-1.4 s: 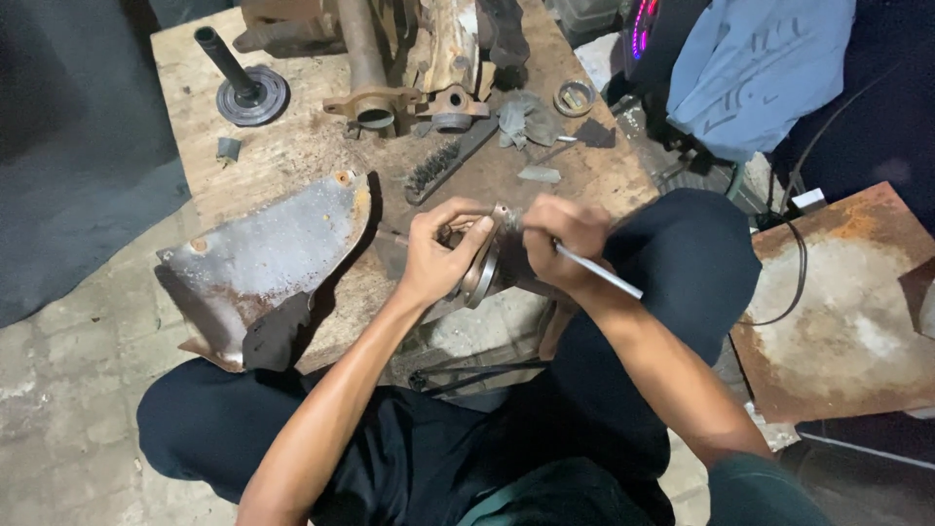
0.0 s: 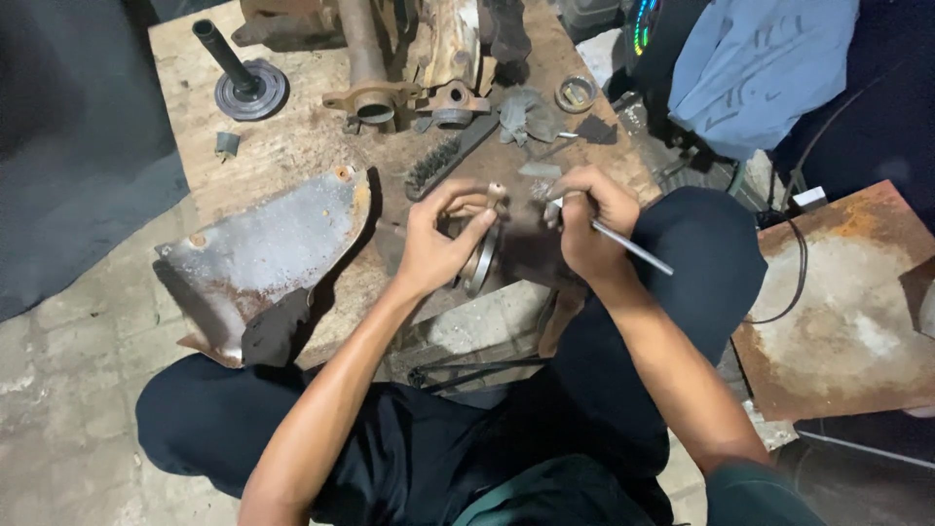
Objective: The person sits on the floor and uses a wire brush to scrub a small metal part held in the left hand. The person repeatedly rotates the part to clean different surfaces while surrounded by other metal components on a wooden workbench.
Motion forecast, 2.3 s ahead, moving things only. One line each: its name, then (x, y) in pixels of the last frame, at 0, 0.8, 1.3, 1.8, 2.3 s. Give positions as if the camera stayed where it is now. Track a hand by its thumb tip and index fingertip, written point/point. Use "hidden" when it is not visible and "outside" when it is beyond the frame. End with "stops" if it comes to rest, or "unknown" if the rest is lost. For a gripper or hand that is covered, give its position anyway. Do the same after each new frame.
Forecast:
wire brush with thin silver handle: (606, 232) (580, 254) (559, 238) (573, 214) (566, 188)
left hand: (494, 209)/(496, 187) (483, 217)/(477, 203) (482, 218)/(476, 213) (488, 218)/(486, 215) (478, 233)/(480, 235)
right hand: (570, 185)/(546, 200) (532, 213)/(519, 222) (526, 191)/(509, 217) (538, 187)/(529, 212) (520, 168)/(514, 205)

